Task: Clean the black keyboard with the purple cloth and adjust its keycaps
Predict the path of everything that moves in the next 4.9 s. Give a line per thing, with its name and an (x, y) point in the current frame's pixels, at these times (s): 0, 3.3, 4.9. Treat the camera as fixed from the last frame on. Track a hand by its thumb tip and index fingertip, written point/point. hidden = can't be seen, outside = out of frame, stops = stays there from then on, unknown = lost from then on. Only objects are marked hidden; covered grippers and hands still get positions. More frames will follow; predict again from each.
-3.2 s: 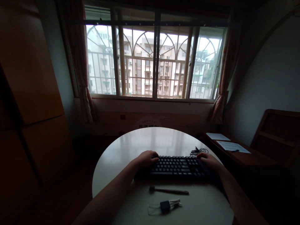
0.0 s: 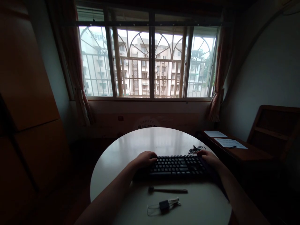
purple cloth: (211, 173) (211, 172) (218, 172)
right hand: (202, 158)/(197, 155) (202, 157)/(197, 155) (206, 159)/(209, 161)

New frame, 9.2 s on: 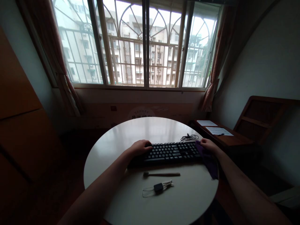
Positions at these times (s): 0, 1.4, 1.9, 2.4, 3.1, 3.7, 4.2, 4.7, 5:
purple cloth: (207, 157) (204, 159) (202, 159) (200, 157) (194, 152) (199, 156) (201, 155) (199, 154) (176, 155)
left hand: (152, 148)/(151, 146) (152, 148)/(151, 146) (152, 148)/(151, 146) (152, 149)/(151, 146) (152, 148)/(151, 146) (152, 148)/(151, 146) (151, 148)/(151, 146) (133, 144)/(130, 146) (134, 147)/(131, 148)
right hand: (196, 143)/(201, 144) (198, 145)/(197, 147) (187, 144)/(186, 144) (187, 144)/(187, 145) (189, 144)/(187, 144) (192, 141)/(193, 144) (195, 140)/(195, 144) (192, 137)/(190, 137) (163, 142)/(162, 143)

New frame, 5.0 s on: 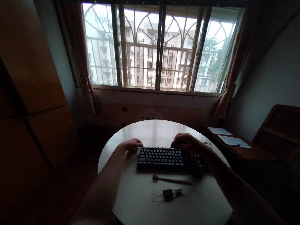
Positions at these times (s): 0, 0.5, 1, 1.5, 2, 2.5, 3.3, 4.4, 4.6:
purple cloth: (189, 161) (157, 165) (156, 166) (156, 165) (156, 166) (157, 166) (157, 166) (160, 167) (159, 168)
right hand: (175, 146)/(174, 146) (145, 153)/(141, 154) (145, 157)/(141, 155) (145, 156)/(142, 153) (145, 156)/(141, 153) (145, 157)/(142, 154) (147, 156)/(142, 154) (148, 155)/(143, 156) (148, 154)/(148, 157)

